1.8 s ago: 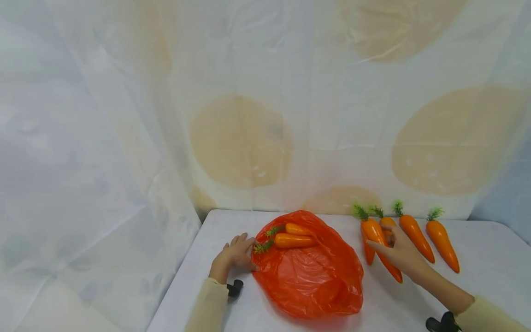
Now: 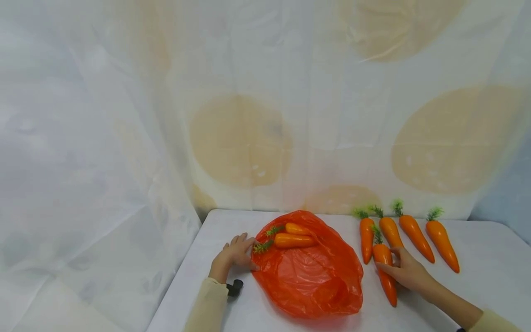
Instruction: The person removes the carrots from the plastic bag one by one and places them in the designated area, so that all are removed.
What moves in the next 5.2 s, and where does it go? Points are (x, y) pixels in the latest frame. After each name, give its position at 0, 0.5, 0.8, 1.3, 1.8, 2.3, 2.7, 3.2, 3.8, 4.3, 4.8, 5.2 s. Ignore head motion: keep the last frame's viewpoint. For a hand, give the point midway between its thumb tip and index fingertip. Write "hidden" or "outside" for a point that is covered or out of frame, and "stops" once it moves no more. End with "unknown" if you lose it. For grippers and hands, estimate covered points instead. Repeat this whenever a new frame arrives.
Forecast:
orange toy carrot with green leaves: (386, 271) (375, 260) stops
right hand: (385, 257) (385, 244) (376, 237) (360, 225) (344, 223) (327, 223) (312, 224) (294, 229) (292, 233) (293, 236) (292, 246) (287, 250)

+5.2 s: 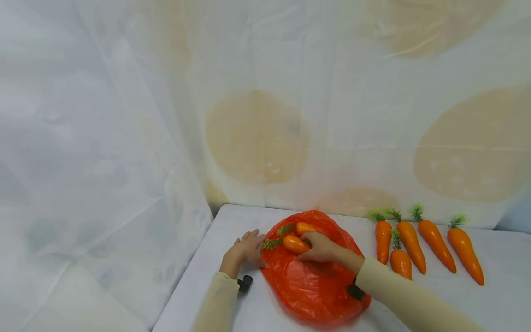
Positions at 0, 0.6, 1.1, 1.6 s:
orange toy carrot with green leaves: (300, 246) (300, 246) (303, 235) (319, 218)
right hand: (298, 250) (298, 250) (302, 241) (315, 223)

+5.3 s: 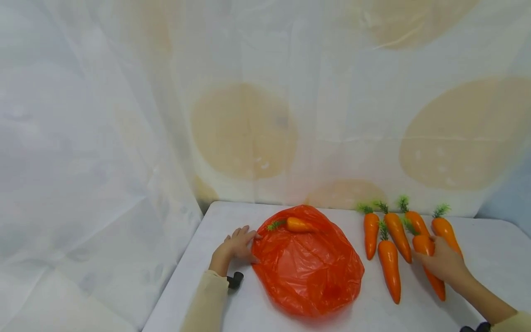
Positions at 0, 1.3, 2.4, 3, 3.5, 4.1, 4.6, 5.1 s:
orange toy carrot with green leaves: (430, 263) (424, 276) (420, 269) stops
right hand: (423, 244) (423, 250) (358, 220) (331, 218) (314, 216) (300, 221) (290, 224) (291, 236)

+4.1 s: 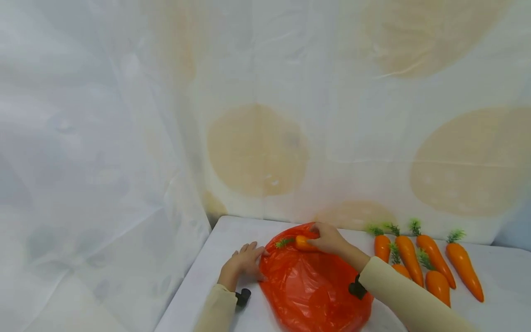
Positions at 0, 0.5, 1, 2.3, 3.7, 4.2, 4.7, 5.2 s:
orange toy carrot with green leaves: (309, 244) (306, 242) (307, 251) (305, 257) (304, 257) (315, 247) (339, 245) (368, 247)
right hand: (309, 238) (298, 240) (299, 253) (294, 260) (292, 260) (300, 246) (317, 242) (344, 237)

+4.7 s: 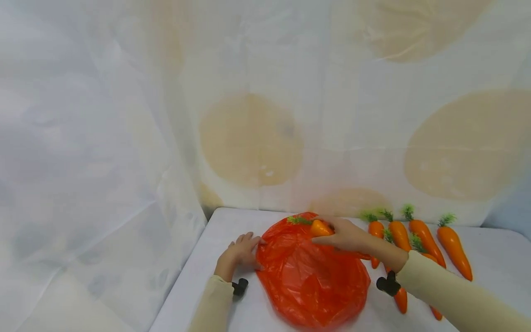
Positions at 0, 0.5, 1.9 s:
orange toy carrot with green leaves: (334, 234) (362, 235) hidden
right hand: (312, 231) (339, 226) unknown

